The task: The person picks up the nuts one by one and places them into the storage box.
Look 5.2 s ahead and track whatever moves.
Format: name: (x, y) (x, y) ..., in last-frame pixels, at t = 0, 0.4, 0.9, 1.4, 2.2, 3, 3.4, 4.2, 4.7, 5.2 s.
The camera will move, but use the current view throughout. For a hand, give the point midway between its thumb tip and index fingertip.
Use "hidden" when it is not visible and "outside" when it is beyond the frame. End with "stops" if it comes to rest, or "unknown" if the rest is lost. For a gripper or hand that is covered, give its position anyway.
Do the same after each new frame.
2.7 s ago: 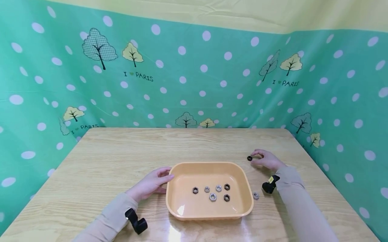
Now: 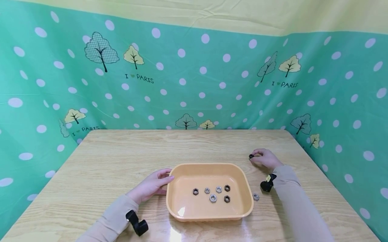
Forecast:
black hex nut: (251, 157) (250, 154) (250, 153) (248, 152) (242, 149) (232, 147) (225, 149) (206, 161) (197, 172) (195, 176)
right hand: (250, 159) (249, 156) (249, 155) (247, 154) (241, 151) (230, 149) (223, 151) (204, 164) (196, 175) (193, 179)

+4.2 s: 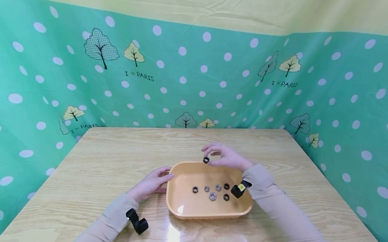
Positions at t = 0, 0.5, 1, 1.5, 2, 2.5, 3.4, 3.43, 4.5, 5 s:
black hex nut: (206, 160) (198, 170) (195, 175) (192, 181) (192, 188) (192, 191) (193, 194) stops
right hand: (204, 163) (196, 174) (193, 178) (191, 185) (190, 191) (191, 194) (191, 198) stops

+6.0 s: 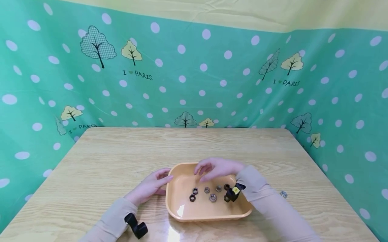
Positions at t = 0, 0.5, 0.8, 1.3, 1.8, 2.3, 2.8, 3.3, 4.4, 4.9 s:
silver hex nut: hidden (256, 196) (256, 196) (256, 196) (256, 196) (256, 196) (256, 196) (256, 197) (256, 195) (255, 187)
right hand: (196, 180) (209, 171) (223, 169) (236, 173) (248, 177) (252, 190) (253, 198) (254, 200) (254, 199) (254, 193)

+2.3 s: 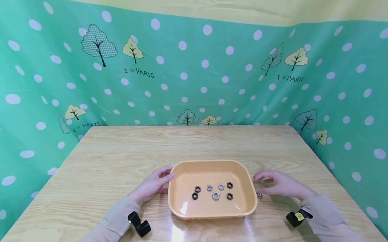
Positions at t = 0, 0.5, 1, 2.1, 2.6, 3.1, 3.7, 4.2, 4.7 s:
silver hex nut: (259, 195) (259, 195) (259, 195) (259, 193) (258, 185) (258, 180) (258, 175) (254, 170) (242, 166)
right hand: (255, 188) (256, 196) (257, 198) (257, 198) (257, 191) (257, 185) (256, 179) (252, 174) (240, 169)

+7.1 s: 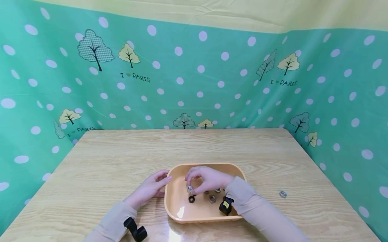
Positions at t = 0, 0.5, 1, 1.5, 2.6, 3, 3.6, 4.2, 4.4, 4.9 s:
silver hex nut: (190, 189) (190, 195) (188, 199) (184, 200) stops
right hand: (187, 194) (188, 199) (187, 202) (183, 204) (180, 205) (179, 204) (181, 197) (188, 184) (194, 182) (215, 174)

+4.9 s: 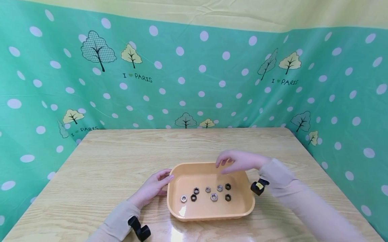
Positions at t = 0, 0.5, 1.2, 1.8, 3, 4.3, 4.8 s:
silver hex nut: (285, 193) (285, 193) (285, 193) (285, 193) (285, 193) (285, 192) (286, 185)
right hand: (217, 173) (243, 168) (258, 179) (274, 191) (281, 197) (283, 195) (283, 188)

